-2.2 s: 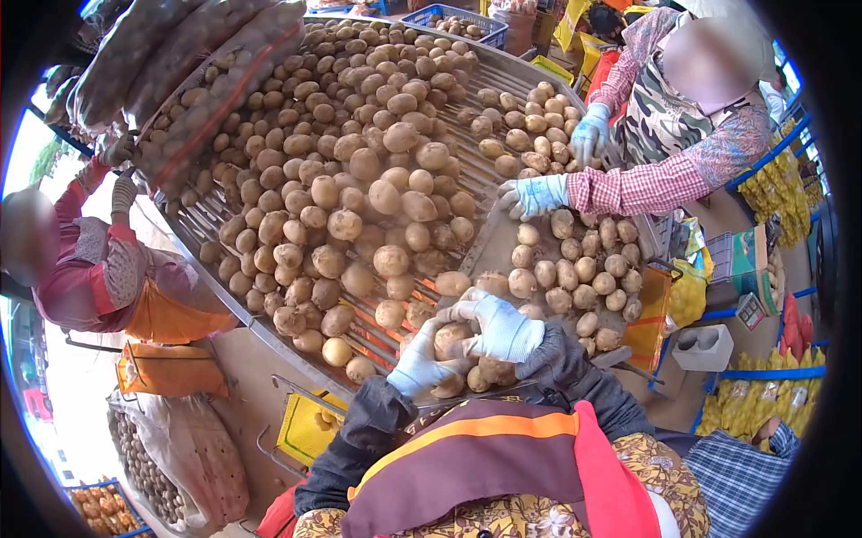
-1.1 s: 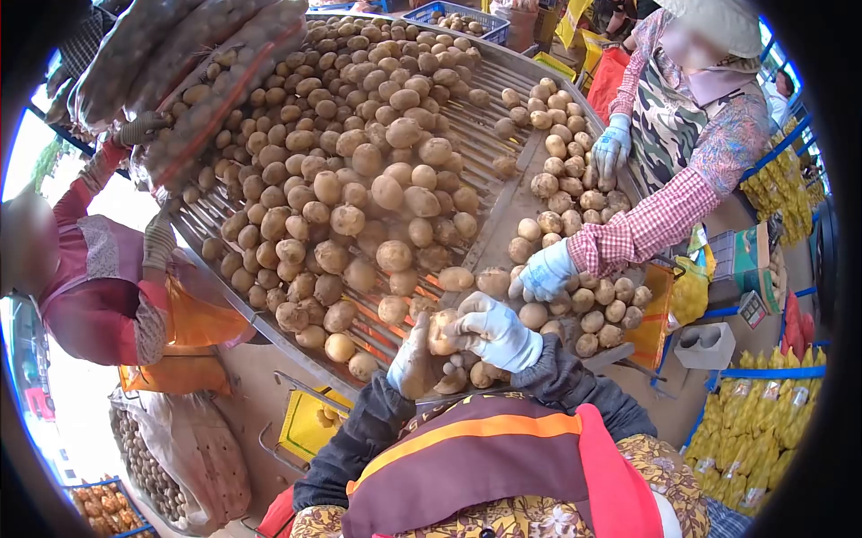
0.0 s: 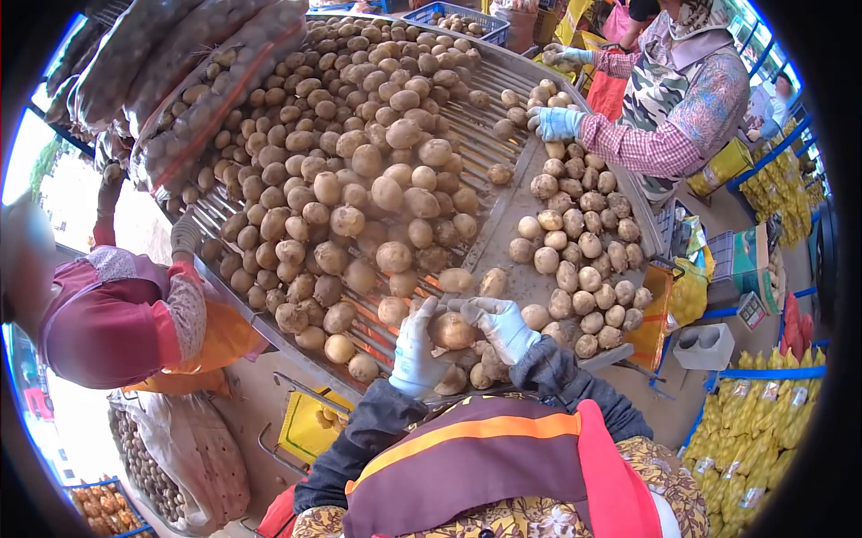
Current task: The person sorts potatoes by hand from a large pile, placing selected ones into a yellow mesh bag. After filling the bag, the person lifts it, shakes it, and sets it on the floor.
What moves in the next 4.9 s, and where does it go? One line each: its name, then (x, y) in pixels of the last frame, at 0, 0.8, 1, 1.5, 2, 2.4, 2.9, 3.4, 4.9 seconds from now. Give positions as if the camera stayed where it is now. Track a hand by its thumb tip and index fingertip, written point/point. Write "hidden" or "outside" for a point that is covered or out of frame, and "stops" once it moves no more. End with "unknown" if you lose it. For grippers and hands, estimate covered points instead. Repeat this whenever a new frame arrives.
large potato: (453, 330) (305, 394) hidden hidden hidden hidden hidden hidden hidden
large potato: hidden (438, 369) (442, 371) (457, 379) (437, 371) (324, 421) hidden hidden hidden
muddy potato: hidden hidden hidden hidden (468, 333) (468, 333) (493, 344) (378, 363) hidden
left hand: (464, 350)/(431, 299) (303, 395)/(303, 378) (336, 404)/(301, 374) (467, 338)/(477, 329) (415, 337)/(438, 346) (309, 391)/(307, 390) (494, 379)/(485, 321) (379, 382)/(374, 354) (483, 380)/(500, 340)
right hand: (461, 310)/(451, 303) (507, 283)/(510, 272) (478, 387)/(457, 359) (555, 325)/(561, 304) (559, 297)/(553, 295) (551, 352)/(545, 327) (504, 347)/(492, 324) (460, 355)/(465, 317) (541, 358)/(553, 323)

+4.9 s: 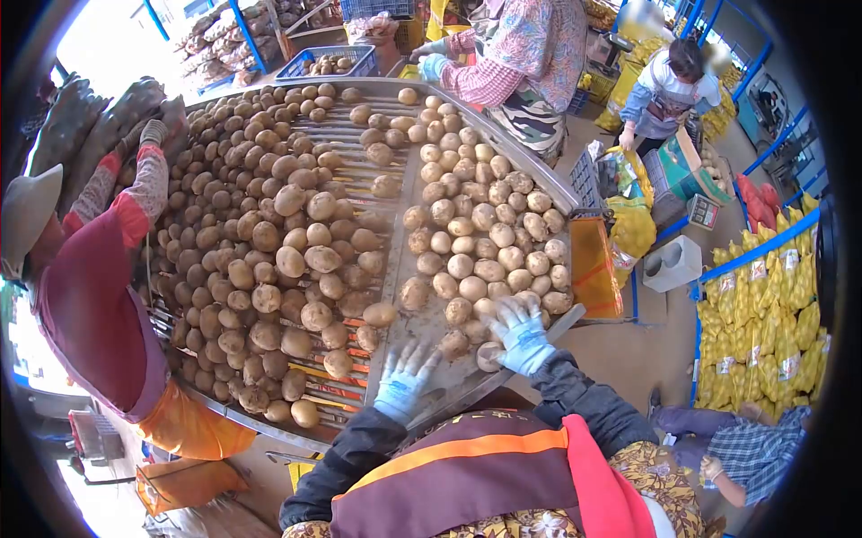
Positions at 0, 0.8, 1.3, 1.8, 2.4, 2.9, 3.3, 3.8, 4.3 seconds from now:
handful of small potatoes: hidden hidden hidden (401, 354) (375, 369) (408, 389) (415, 374) (398, 359) (374, 383)
left hand: (438, 396)/(436, 354) (417, 355)/(413, 333) (395, 317)/(403, 304) (381, 325)/(395, 316) (361, 356)/(369, 342) (409, 377)/(407, 364) (423, 357)/(419, 344) (366, 342)/(396, 329) (342, 367)/(370, 357)
right hand: (486, 355)/(482, 319) (451, 250)/(458, 239) (445, 251)/(450, 251) (430, 255)/(434, 235) (442, 245)/(424, 232) (480, 299)/(475, 274) (492, 354)/(485, 318) (455, 368)/(442, 338) (431, 296)/(424, 282)

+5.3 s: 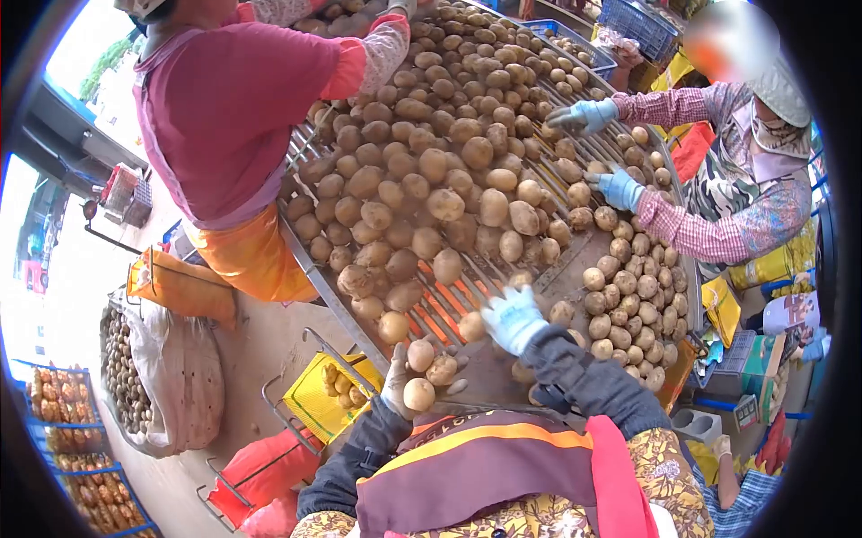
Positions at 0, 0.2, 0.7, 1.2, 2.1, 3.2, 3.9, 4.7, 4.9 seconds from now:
handful of small potatoes: (426, 373) (403, 367) (349, 402) (348, 402) (379, 399) (218, 519) hidden hidden hidden
small round potato: (473, 327) (473, 327) (473, 327) (473, 327) (433, 328) hidden hidden hidden hidden
left hand: (395, 341)/(438, 336) (370, 345)/(408, 333) (312, 387)/(344, 370) (311, 388)/(341, 371) (342, 372)/(381, 356) (226, 513)/(232, 504) (485, 386)/(504, 339) (500, 374)/(524, 330) (506, 370)/(539, 340)
right hand: (491, 325)/(491, 313) (513, 338)/(519, 329) (347, 317)/(330, 292) (470, 352)/(470, 342) (418, 317)/(402, 324) (438, 356)/(432, 341) (518, 370)/(528, 335) (620, 320)/(628, 308) (645, 341)/(662, 325)

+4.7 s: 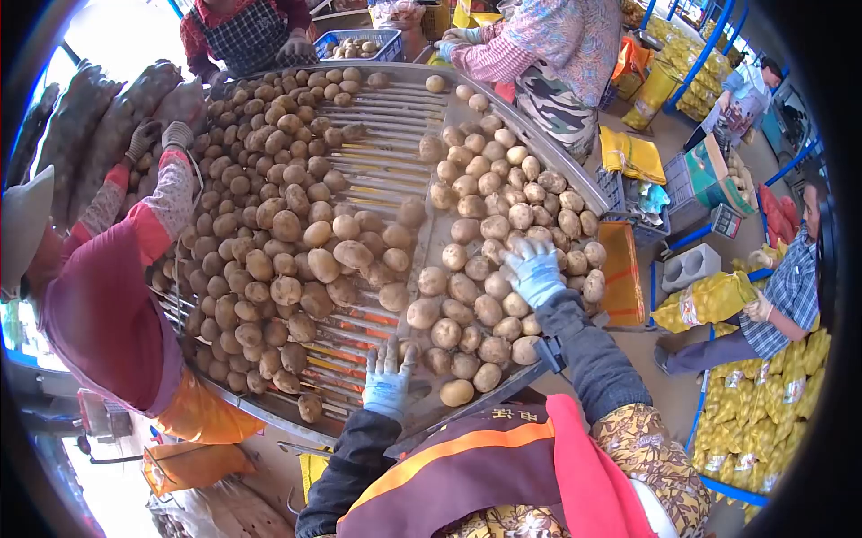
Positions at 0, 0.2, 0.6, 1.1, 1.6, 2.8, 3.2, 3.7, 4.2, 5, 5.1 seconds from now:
pair of potatoes: hidden hidden hidden hidden hidden hidden (419, 402) (394, 424) (369, 418) (337, 470) (337, 471)
pale round potato: hidden hidden hidden hidden hidden (431, 305) (431, 305) (426, 311) (396, 378) (349, 446) (351, 449)
left hand: (427, 391)/(414, 345) (432, 383)/(437, 343) (463, 350)/(482, 326) (438, 378)/(432, 325) (435, 369)/(428, 330) (390, 392)/(382, 376) (392, 379)/(424, 373) (379, 414)/(398, 380) (340, 410)/(370, 384) (310, 474)/(330, 443) (309, 475)/(331, 443)
right hand: (506, 269)/(507, 252) (547, 268)/(554, 241) (523, 339)/(530, 306) (565, 295)/(568, 273) (561, 285)/(569, 258) (461, 402)/(457, 370) (459, 336)/(457, 310) (423, 354)/(421, 330) (394, 353)/(376, 358) (352, 468)/(329, 433) (343, 463)/(329, 438)

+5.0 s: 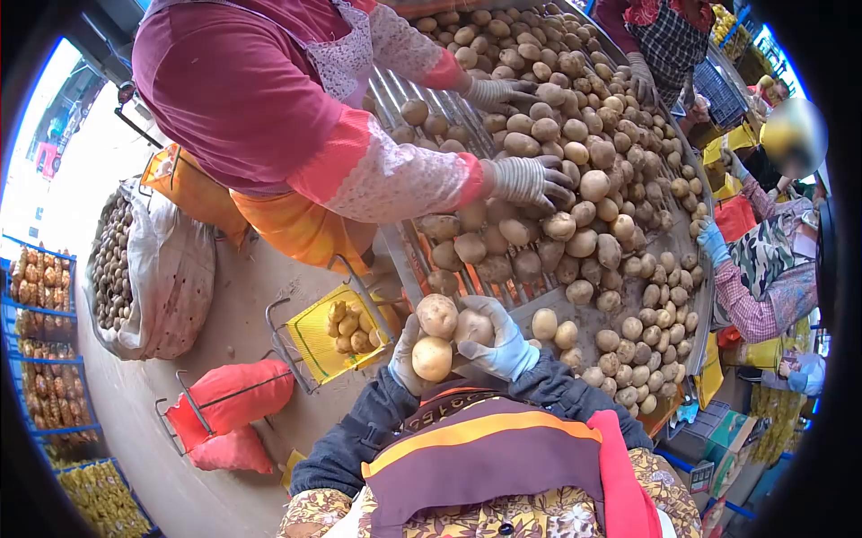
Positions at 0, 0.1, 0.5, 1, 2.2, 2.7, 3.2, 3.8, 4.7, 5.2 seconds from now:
pair of potatoes: (434, 338) (441, 340) (458, 333) (482, 332) (496, 323) (409, 333) hidden hidden hidden hidden
pale round potato: (471, 330) (478, 335) (492, 333) (508, 334) (521, 331) (550, 309) (447, 338) (312, 364) (107, 340) hidden
left hand: (407, 317)/(450, 310) (415, 319)/(460, 313) (437, 312)/(483, 308) (464, 309)/(509, 309) (482, 295)/(519, 302) (393, 330)/(401, 297) (374, 347)/(391, 324) (285, 358)/(301, 349) (132, 377)/(139, 359) (339, 364)/(337, 356)
right hand: (460, 351)/(470, 303) (468, 340)/(472, 307) (508, 307)/(494, 299) (525, 317)/(515, 305) (539, 319)/(533, 309) (566, 308)/(549, 290) (450, 344)/(444, 307) (448, 322)/(434, 301) (462, 345)/(459, 323) (445, 357)/(449, 335)

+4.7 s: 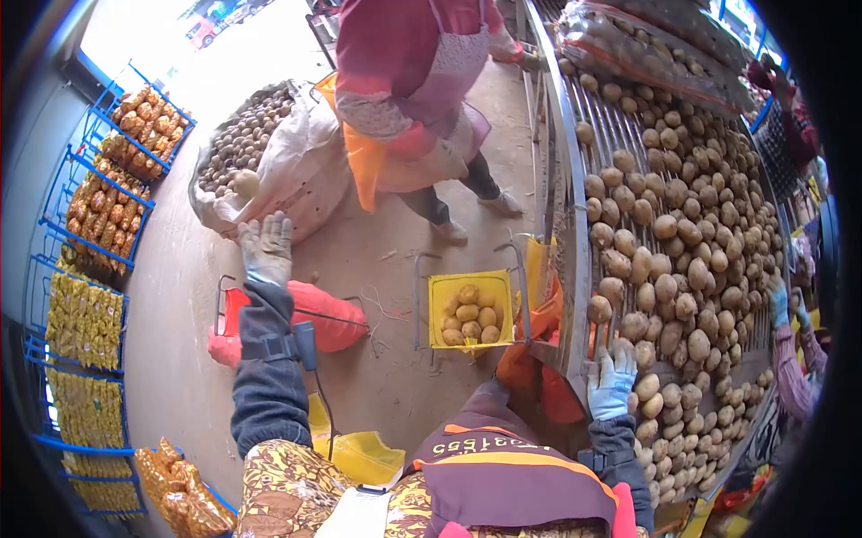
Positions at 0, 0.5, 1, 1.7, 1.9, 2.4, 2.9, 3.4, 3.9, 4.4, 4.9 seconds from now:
yellow mesh bag: (470, 311) (470, 311) (474, 307) (477, 309) (478, 285) (450, 280) (457, 295) (453, 291) (431, 296) stops
metal bag stand: (467, 288) (467, 288) (467, 288) (467, 288) (467, 288) (467, 288) (448, 289) (442, 288) (428, 294) stops
left hand: (251, 232)/(268, 222) (464, 337)/(462, 329) (484, 323)/(484, 302) (481, 317)/(481, 302) (495, 329)/(494, 315) (445, 366)/(443, 363) (427, 341)/(418, 340) (427, 313)/(427, 321) (407, 303)/(405, 316) (408, 307)/(399, 315) (405, 330)/(400, 330)
right hand: (593, 369)/(602, 349) (576, 372)/(588, 356) (574, 365)/(585, 356) (578, 357)/(588, 355) (576, 361)/(585, 359) (507, 272)/(507, 254) (492, 238)/(492, 244) (491, 247)/(498, 248) (489, 255)/(491, 259) (507, 228)/(497, 252) (512, 233)/(494, 254)

